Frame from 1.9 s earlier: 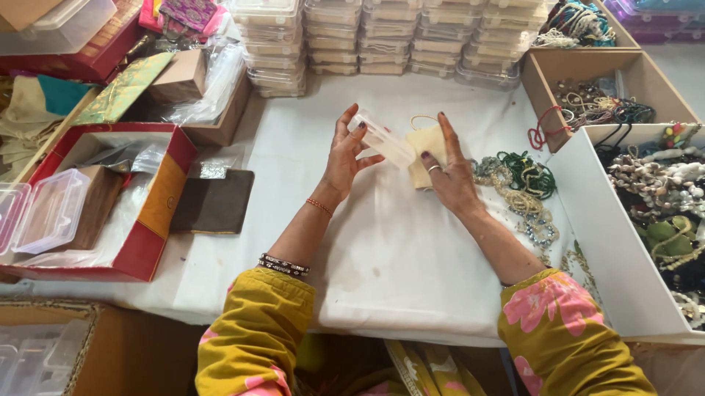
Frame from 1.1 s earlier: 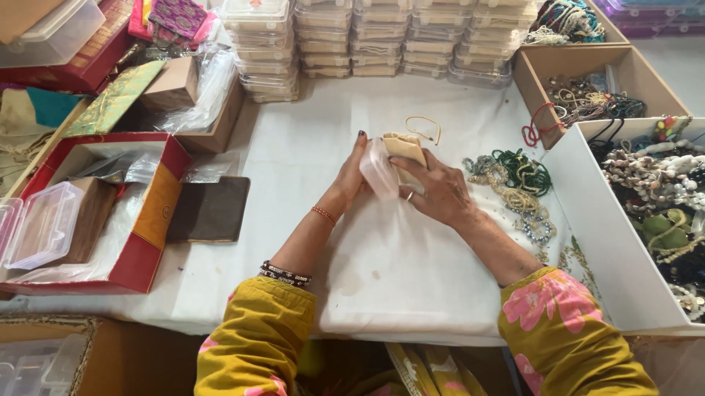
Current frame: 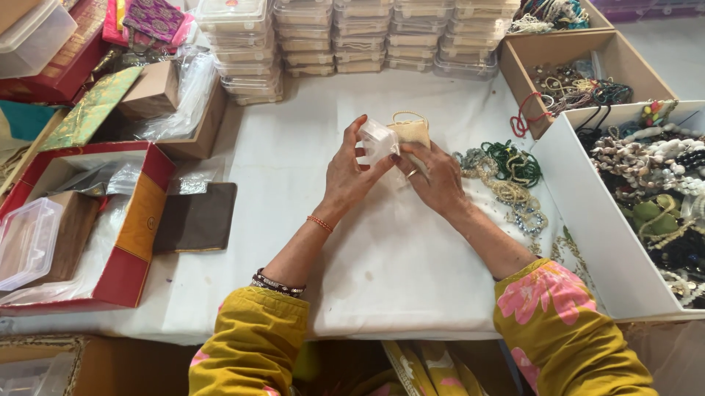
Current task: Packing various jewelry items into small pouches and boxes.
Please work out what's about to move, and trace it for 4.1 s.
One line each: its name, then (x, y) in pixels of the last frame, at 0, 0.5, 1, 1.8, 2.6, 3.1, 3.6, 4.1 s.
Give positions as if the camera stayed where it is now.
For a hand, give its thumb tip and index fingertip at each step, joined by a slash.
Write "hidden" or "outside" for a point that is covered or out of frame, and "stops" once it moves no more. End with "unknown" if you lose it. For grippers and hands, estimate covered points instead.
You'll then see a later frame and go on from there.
clear plastic box with red sticker: (377, 143) (389, 155) (395, 179) (395, 152) (390, 162) (390, 152) (396, 172) (400, 160)
beige cloth pouch: (411, 139) (437, 138) (437, 131) (393, 155) (386, 180) (387, 172) (396, 180) (397, 169)
left hand: (395, 159)/(362, 115) (371, 148)/(371, 112) (371, 165)/(379, 147) (364, 154)/(368, 124) (376, 163)/(375, 132) (372, 156)/(360, 124) (386, 170)/(387, 155) (365, 148)/(368, 128)
right hand: (397, 160)/(403, 147) (435, 129)/(423, 128) (422, 136)/(422, 128) (401, 162)/(400, 146) (391, 177)/(391, 160) (405, 154)/(409, 140) (410, 160)/(414, 142) (420, 157)/(420, 140)

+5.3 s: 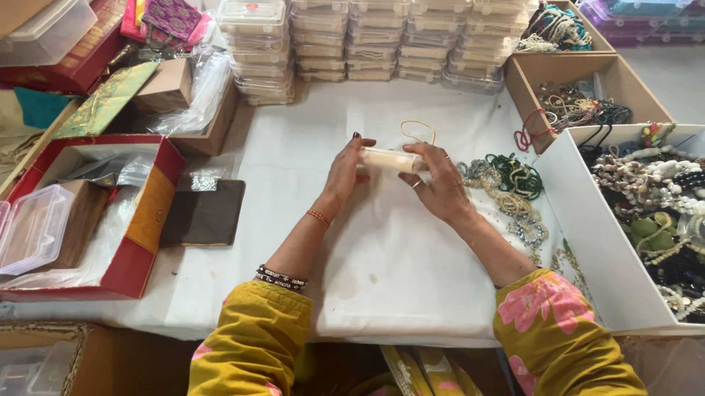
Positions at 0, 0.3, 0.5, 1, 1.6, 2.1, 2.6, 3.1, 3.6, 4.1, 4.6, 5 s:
clear plastic box with red sticker: (391, 161) (396, 159) (398, 166) (396, 169) (396, 168) (402, 151) (391, 155) (334, 107) (249, 15) (251, 4) stops
beige cloth pouch: (391, 162) (396, 162) (398, 167) (396, 171) (396, 170) (402, 152) (391, 157) (333, 110) hidden hidden hidden hidden
left hand: (356, 137)/(375, 145) (373, 143)/(381, 137) (378, 147)/(387, 141) (389, 159)/(391, 151) (386, 158)/(386, 143) (371, 144)/(365, 133) (366, 146)/(362, 133) (317, 109)/(302, 95) (225, 16)/(209, 11) outside (286, 17)/outside (357, 85)/(352, 56)
right hand: (400, 178)/(405, 147) (408, 162)/(413, 143) (410, 164)/(415, 135) (411, 165)/(413, 142) (409, 164)/(415, 140) (417, 162)/(430, 133) (410, 175)/(409, 149) (398, 195)/(398, 176) (399, 199)/(398, 185) stops

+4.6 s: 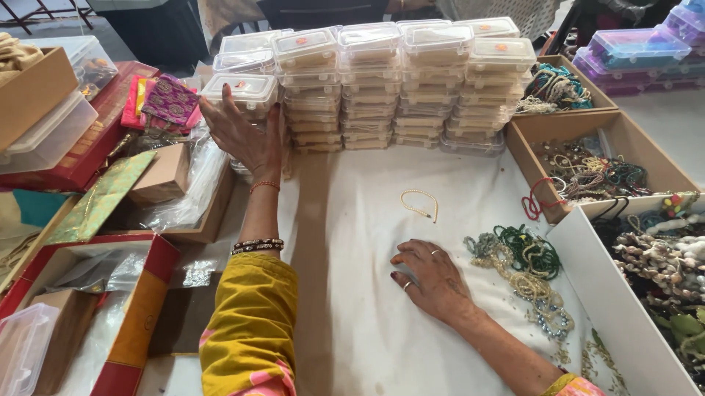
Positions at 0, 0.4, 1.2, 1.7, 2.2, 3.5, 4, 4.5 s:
green bead necklace: (529, 250) (529, 250) (529, 250) (529, 250) (511, 233) (394, 263) (400, 258) (417, 246)
left hand: (278, 102)/(222, 84) (352, 158)/(345, 133) (386, 231)/(376, 203) (383, 256)/(373, 228) (382, 258)/(373, 232) (410, 264)/(413, 257) (402, 254)/(404, 259) (394, 251)/(393, 252)
right hand: (398, 275)/(398, 261) (399, 275)/(398, 260) (408, 265)/(407, 252) (499, 221)/(491, 209) (516, 239)/(511, 214) (415, 248)/(406, 241) (417, 242)/(415, 228) (461, 208)/(450, 209)

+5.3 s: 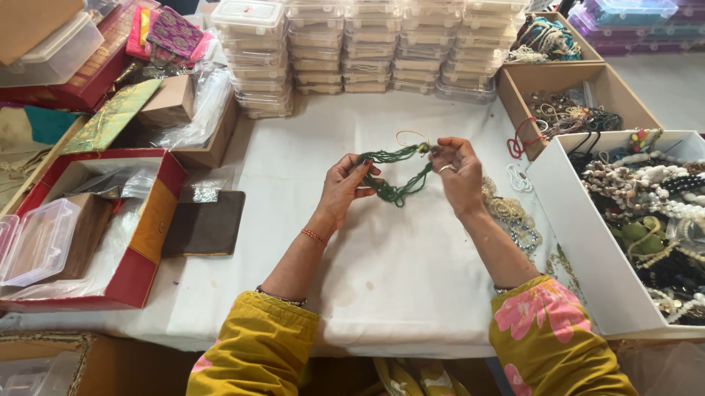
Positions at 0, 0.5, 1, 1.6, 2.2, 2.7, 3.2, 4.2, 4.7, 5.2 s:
green bead necklace: (394, 174) (379, 185) (384, 185) (393, 187) (394, 186) (396, 184) (393, 179) (400, 188) (415, 169) (404, 212)
left hand: (367, 162)/(371, 167) (370, 166)/(371, 164) (374, 178)/(363, 159) (387, 179)/(387, 181) (394, 192)/(389, 178) (393, 177)/(390, 172) (383, 175)/(376, 173) (407, 208)/(404, 200) (385, 177)/(390, 174) (386, 174)/(413, 193)
right hand: (436, 156)/(439, 141) (390, 200)/(387, 171) (405, 182)/(398, 166) (391, 191)/(398, 173) (411, 171)/(407, 165) (414, 180)/(401, 168) (417, 167)/(410, 164) (414, 172)/(421, 168) (471, 136)/(471, 136) (407, 179)/(406, 166)

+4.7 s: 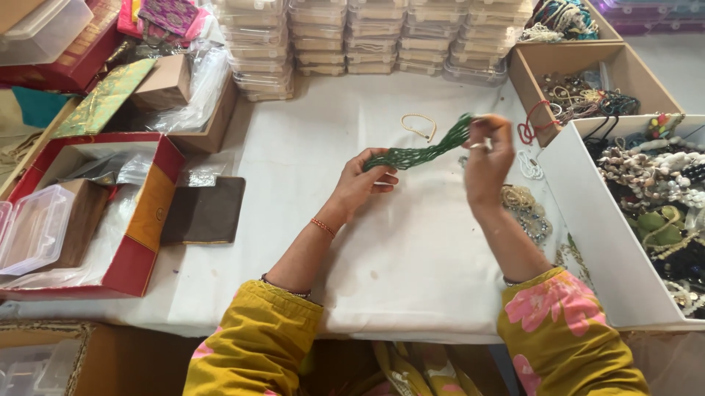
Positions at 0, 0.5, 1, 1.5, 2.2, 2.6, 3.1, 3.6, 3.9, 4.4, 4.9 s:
green bead necklace: (419, 154) (406, 198) (396, 178) (413, 174) (393, 171) (399, 185) (399, 177) (390, 186) (382, 176) (394, 194) (402, 190)
left hand: (387, 162)/(392, 159) (388, 160)/(415, 179) (393, 162)/(399, 144) (374, 152)/(383, 144) (380, 155)/(393, 156) (392, 163)/(410, 159) (367, 153)/(378, 149) (370, 155)/(403, 174) (367, 147)/(392, 159) (389, 161)/(404, 161) (376, 161)/(382, 144)
right hand: (478, 121)/(478, 121) (410, 164)/(410, 151) (427, 154)/(389, 172) (405, 165)/(404, 157) (421, 156)/(395, 167) (425, 152)/(389, 171) (391, 176)/(391, 169) (384, 190)/(391, 169) (417, 157)/(411, 153) (420, 156)/(381, 171) (391, 176)/(387, 174)

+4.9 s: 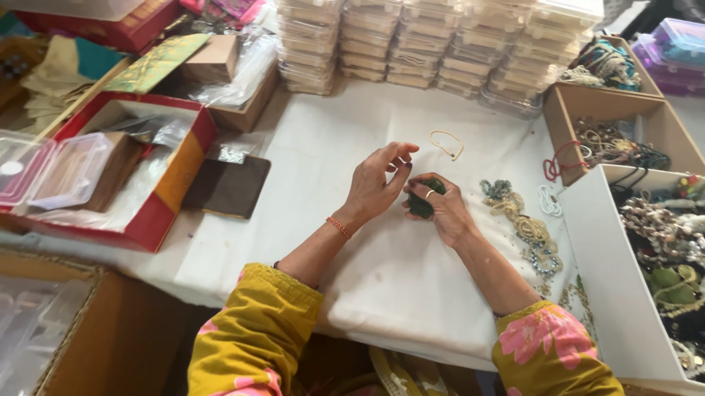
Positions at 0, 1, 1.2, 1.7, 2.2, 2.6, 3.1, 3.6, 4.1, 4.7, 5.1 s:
green bead necklace: (424, 198) (433, 205) (433, 205) (436, 207) (437, 205) (440, 204) (463, 208) (478, 228) (463, 237) (435, 228) (440, 228)
clear hinged box with round sticker: (46, 172) (46, 172) (46, 172) (62, 170) (133, 180) (140, 194) stops
bunch of beige and teal pouches: (57, 77) (57, 77) (57, 77) (57, 77) (57, 77) (57, 77) (80, 100) (73, 73) (67, 63) (23, 13) (318, 189)
left hand: (405, 165)/(414, 149) (74, 241)/(45, 222) (40, 242)/(32, 235) (134, 193)/(90, 163) (124, 149)/(117, 132) (63, 124)/(47, 113) (89, 153)/(76, 110) (84, 121)/(89, 88) (50, 111)/(36, 91) (84, 84)/(29, 71) (294, 218)/(298, 191)
right hand: (416, 183)/(412, 180) (420, 202)/(418, 199) (421, 201)/(418, 199) (422, 201)/(420, 199) (422, 199)/(420, 196) (429, 197)/(425, 196) (452, 200)/(447, 199) (464, 216)/(460, 219) (452, 226)/(450, 224) (424, 221)/(420, 219) (427, 219)/(424, 217)

